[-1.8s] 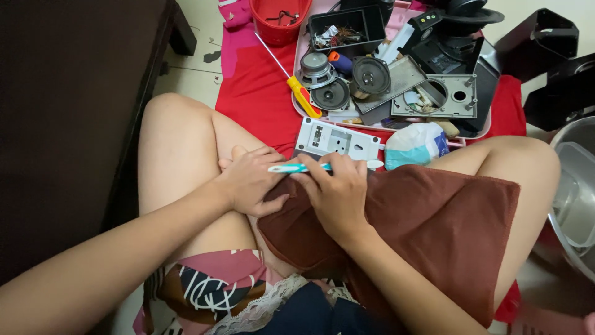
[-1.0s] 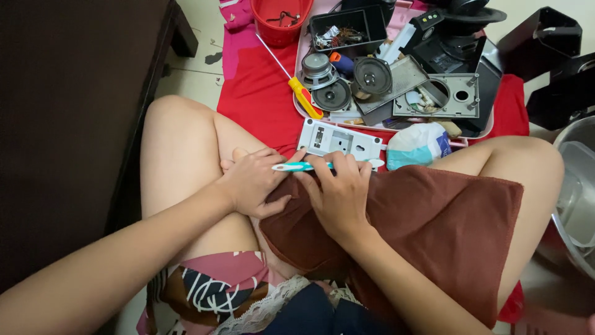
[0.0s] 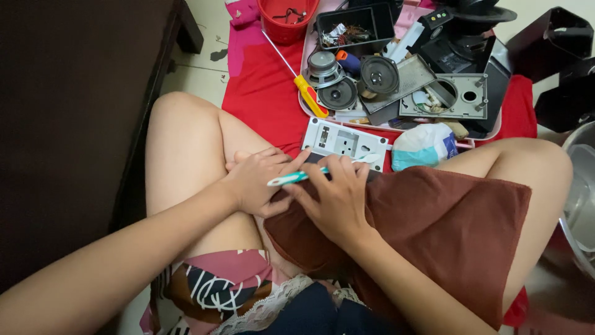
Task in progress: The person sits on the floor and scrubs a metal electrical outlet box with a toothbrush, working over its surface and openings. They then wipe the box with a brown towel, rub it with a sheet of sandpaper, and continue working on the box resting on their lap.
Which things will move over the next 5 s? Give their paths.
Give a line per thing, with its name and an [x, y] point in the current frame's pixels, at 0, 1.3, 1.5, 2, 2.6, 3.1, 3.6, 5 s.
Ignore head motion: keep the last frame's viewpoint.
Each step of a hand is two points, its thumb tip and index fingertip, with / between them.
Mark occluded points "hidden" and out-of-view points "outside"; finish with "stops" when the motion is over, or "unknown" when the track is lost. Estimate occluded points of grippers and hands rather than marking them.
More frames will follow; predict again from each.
teal and white toothbrush: [323, 170] [323, 168] [314, 174] [337, 166] [325, 170] [318, 171] [312, 176] [328, 168]
left hand: [289, 198]/[307, 149] [290, 197]/[307, 146] [289, 198]/[307, 146] [294, 199]/[296, 170] [291, 197]/[308, 148] stops
right hand: [285, 185]/[302, 170] [284, 181]/[301, 167] [280, 192]/[294, 175] [295, 176]/[314, 165] [289, 185]/[303, 170] [283, 187]/[298, 173] [278, 196]/[292, 178] [289, 178]/[306, 166]

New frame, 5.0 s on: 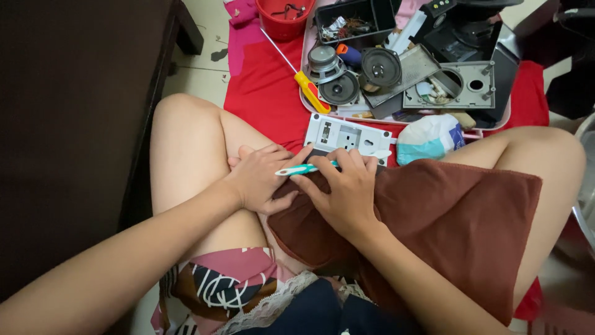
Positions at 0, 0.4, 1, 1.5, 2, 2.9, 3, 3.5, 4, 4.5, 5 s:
teal and white toothbrush: [332, 164] [312, 174] [321, 169] [327, 164] [319, 170] [325, 167] [317, 171] [308, 179] [337, 162] [326, 167] [309, 177]
left hand: [294, 193]/[309, 143] [294, 192]/[308, 143] [292, 195]/[308, 147] [292, 193]/[307, 144] [292, 196]/[308, 144] [293, 195]/[307, 145] [292, 196]/[308, 144] [297, 194]/[308, 143] [297, 194]/[296, 167] [293, 194]/[309, 147] [295, 192]/[308, 143]
right hand: [293, 175]/[309, 163] [278, 196]/[292, 178] [285, 187]/[301, 171] [289, 179]/[305, 165] [282, 189]/[297, 172] [287, 182]/[303, 168] [283, 192]/[298, 174] [275, 203]/[290, 185] [296, 171]/[314, 160] [288, 182]/[303, 166] [275, 202]/[290, 183]

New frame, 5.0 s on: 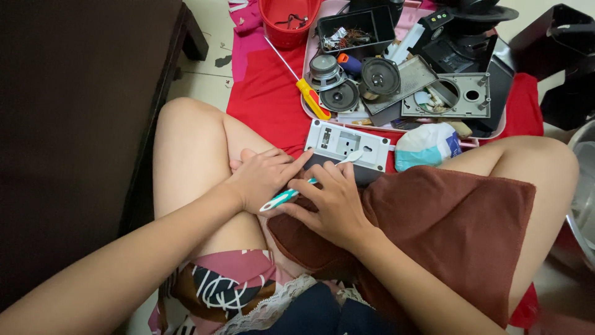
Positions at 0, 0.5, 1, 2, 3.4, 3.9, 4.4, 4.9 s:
teal and white toothbrush: [311, 181] [334, 168] [333, 169] [323, 174] [320, 178] [331, 174] [320, 179] [313, 185]
right hand: [278, 206]/[292, 188] [295, 179]/[311, 168] [294, 179]/[311, 168] [284, 196]/[302, 178] [283, 201]/[300, 183] [291, 189]/[309, 176] [282, 206]/[298, 186] [278, 212]/[295, 192]

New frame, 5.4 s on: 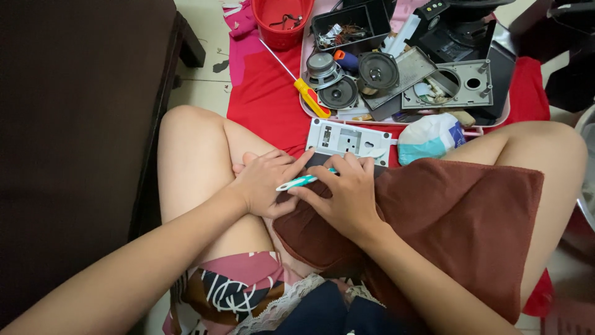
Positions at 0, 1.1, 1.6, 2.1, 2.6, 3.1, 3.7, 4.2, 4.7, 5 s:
teal and white toothbrush: [331, 171] [314, 182] [322, 174] [318, 178] [319, 178] [321, 176] [313, 184] [332, 176] [389, 211] [433, 190]
grey metal outlet box: [348, 150] [345, 151] [346, 151] [345, 151] [345, 151] [346, 152] [345, 152] [344, 150] [353, 162] [355, 165]
left hand: [293, 198]/[308, 148] [298, 203]/[308, 148] [293, 202]/[307, 149] [298, 206]/[307, 149] [296, 204]/[308, 150] [297, 204]/[308, 149] [297, 203]/[309, 148] [299, 197]/[307, 147] [343, 174]/[343, 136] [379, 188]/[380, 138]
right hand: [292, 189]/[310, 175] [278, 213]/[294, 191] [285, 200]/[301, 182] [282, 208]/[298, 187] [283, 206]/[299, 186] [284, 204]/[300, 185] [279, 218]/[295, 194] [296, 183]/[317, 184] [362, 194]/[369, 207] [418, 180]/[415, 183]

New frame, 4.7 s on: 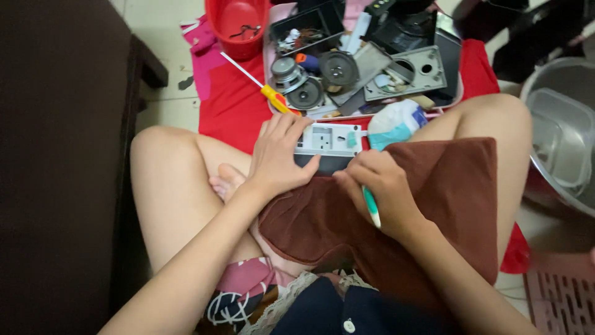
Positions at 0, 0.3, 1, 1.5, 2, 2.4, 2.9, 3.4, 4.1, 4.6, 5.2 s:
teal and white toothbrush: [364, 184] [402, 158] [374, 143] [338, 155] [318, 164] [376, 122] [377, 77] stops
grey metal outlet box: [325, 146] [329, 150] [308, 136] [296, 136] [297, 135] [296, 137] [295, 131] [366, 144] [522, 153] [481, 143] [470, 136]
brown towel: [400, 214] [400, 214] [400, 214] [400, 214] [400, 214] [400, 214] [386, 206] [424, 226] [508, 228] [457, 214] [439, 201]
left hand: [319, 159]/[312, 123] [355, 168]/[348, 121] [313, 163]/[282, 120] [301, 171]/[271, 131] [299, 169]/[271, 133] [300, 169]/[271, 134] [298, 177]/[267, 130] [346, 172]/[334, 121] [495, 187]/[525, 135] [436, 143]/[419, 110] [389, 231]/[378, 220]
right hand: [336, 172]/[346, 183] [385, 150]/[383, 153] [367, 158]/[364, 151] [333, 178]/[328, 172] [320, 185]/[317, 180] [370, 131]/[366, 126] [407, 117]/[432, 94] [493, 162]/[502, 166] outside [526, 130]/[552, 83] [521, 107]/[540, 88]

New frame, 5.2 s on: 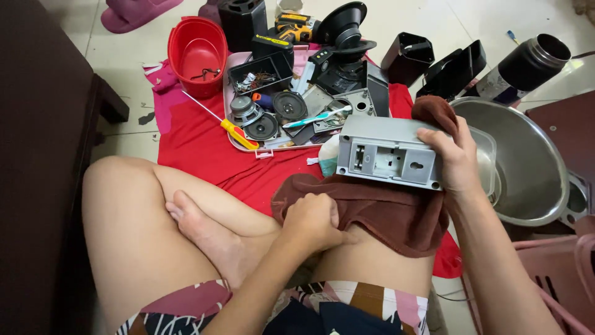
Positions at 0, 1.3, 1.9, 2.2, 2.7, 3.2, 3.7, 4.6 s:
brown towel: [377, 207] [282, 210] [278, 203] [269, 202] [272, 204] [274, 205] [276, 210] [274, 204]
left hand: [342, 240]/[332, 232] [290, 170]/[270, 186] [266, 171]/[246, 188] [266, 173]/[251, 189] [265, 174]/[266, 199] [276, 170]/[277, 180] [319, 198]/[281, 188] [277, 152]/[260, 165]
right hand: [418, 129]/[429, 117] [293, 167]/[280, 170] [311, 145]/[300, 136] [292, 155]/[294, 152] [266, 143]/[272, 150] [272, 147]/[268, 161] [279, 144]/[265, 161] [283, 169]/[277, 157]

